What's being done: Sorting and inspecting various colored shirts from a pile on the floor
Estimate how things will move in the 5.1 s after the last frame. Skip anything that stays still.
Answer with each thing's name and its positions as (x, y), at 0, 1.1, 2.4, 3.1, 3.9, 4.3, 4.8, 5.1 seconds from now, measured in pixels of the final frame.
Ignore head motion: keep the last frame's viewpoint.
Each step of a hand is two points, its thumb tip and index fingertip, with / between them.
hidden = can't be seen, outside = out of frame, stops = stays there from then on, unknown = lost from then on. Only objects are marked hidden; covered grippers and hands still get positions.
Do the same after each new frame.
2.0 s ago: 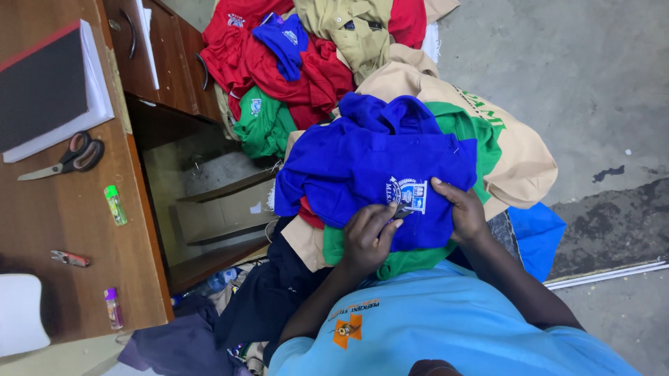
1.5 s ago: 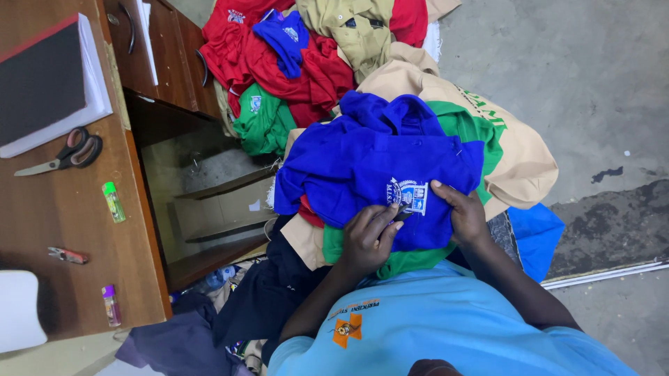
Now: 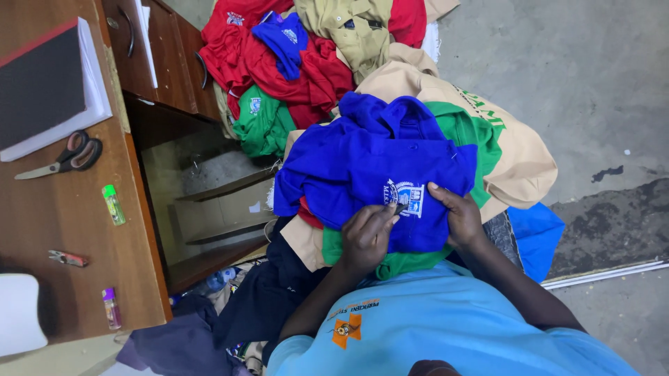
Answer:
left hand: (398, 217)/(397, 207) (404, 218)/(398, 205) (391, 214)/(398, 204) (390, 216)/(396, 214) (396, 215)/(400, 206) (396, 216)/(398, 206) (401, 216)/(402, 208) (394, 205)/(391, 190)
right hand: (435, 182)/(433, 176) (434, 190)/(437, 179) (425, 187)/(426, 172) (421, 189)/(419, 176) (411, 195)/(414, 178) (414, 190)/(417, 175) (416, 190)/(418, 172) (407, 218)/(405, 196)

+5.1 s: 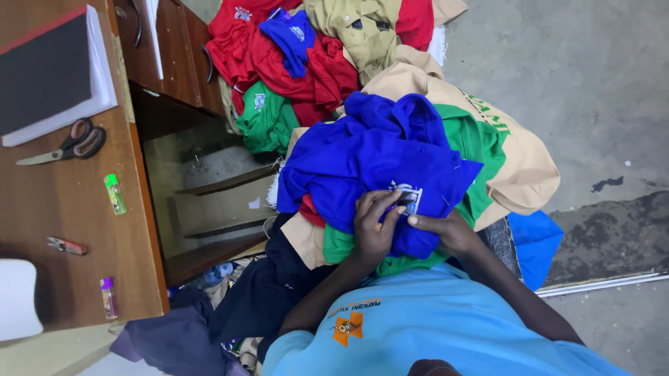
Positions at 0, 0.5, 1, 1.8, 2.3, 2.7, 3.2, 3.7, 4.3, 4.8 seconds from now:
small black thread snips: (399, 203) (395, 205) (390, 207) (391, 213) (392, 215) (398, 225) (390, 215) stops
left hand: (399, 206)/(397, 190) (398, 244)/(409, 238) (391, 218)/(386, 186) (391, 224)/(386, 202) (390, 225)/(385, 204) (397, 230)/(393, 208) (388, 224)/(384, 203) stops
right hand: (411, 220)/(409, 197) (430, 225)/(422, 203) (435, 213)/(425, 183) (442, 214)/(428, 185) (438, 214)/(424, 185) stops

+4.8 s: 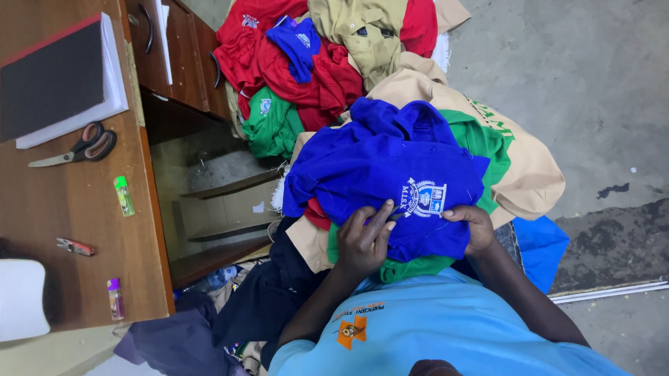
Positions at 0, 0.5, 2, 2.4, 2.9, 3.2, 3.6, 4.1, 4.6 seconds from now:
right hand: (444, 217)/(430, 192) (444, 218)/(430, 193) (442, 221)/(436, 209) (445, 221)/(440, 210) (439, 223)/(436, 213) (439, 229)/(437, 220) (439, 225)/(436, 215) (435, 223)/(431, 213) (437, 228)/(434, 223)

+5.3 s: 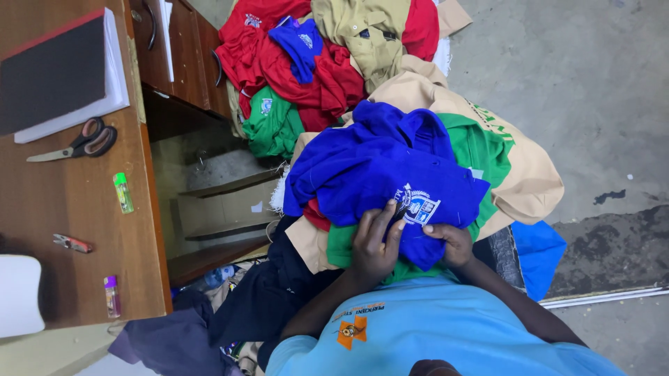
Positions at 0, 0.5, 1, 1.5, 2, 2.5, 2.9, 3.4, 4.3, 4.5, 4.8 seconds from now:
small black thread snips: (399, 213) (397, 209) (399, 209) (398, 212) (396, 213) (396, 214) (396, 213) (393, 214) (398, 289) hidden hidden
left hand: (402, 221)/(395, 201) (399, 219)/(392, 201) (399, 217)/(395, 201) (394, 218)/(397, 201) (393, 217)/(399, 200) (390, 215)/(399, 202) (390, 214)/(399, 201) (390, 212)/(397, 202) (410, 287)/(424, 290) (346, 156)/(354, 132) (349, 170)/(354, 151)
right hand: (436, 229)/(434, 223) (438, 230)/(437, 226) (441, 225)/(437, 213) (437, 227)/(433, 207) (441, 226)/(438, 207) (436, 228)/(433, 211) (436, 228)/(434, 210) (436, 229)/(433, 213) (428, 200)/(417, 190) (434, 197)/(421, 195) (430, 194)/(418, 194)

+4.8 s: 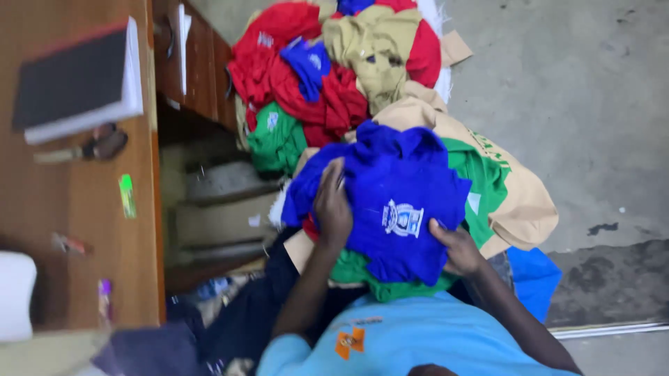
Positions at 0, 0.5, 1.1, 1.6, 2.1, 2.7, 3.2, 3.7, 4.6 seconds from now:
small black thread snips: hidden hidden (386, 233) (364, 223) (396, 233) (398, 235) (398, 235) (393, 231) (401, 230)
left hand: (353, 190)/(359, 172) (413, 246)/(423, 227) (398, 231)/(394, 216) (384, 219)/(382, 217) (393, 239)/(394, 217) (393, 240)/(398, 216) (392, 239)/(398, 220) (390, 236)/(392, 221) (396, 237)/(401, 223)
right hand: (431, 218)/(418, 218) (432, 219)/(419, 218) (433, 232)/(420, 225) (433, 238)/(422, 228) (436, 239)/(424, 225) (436, 241)/(424, 226) (434, 240)/(422, 227) (434, 242)/(422, 228) (438, 218)/(427, 210)

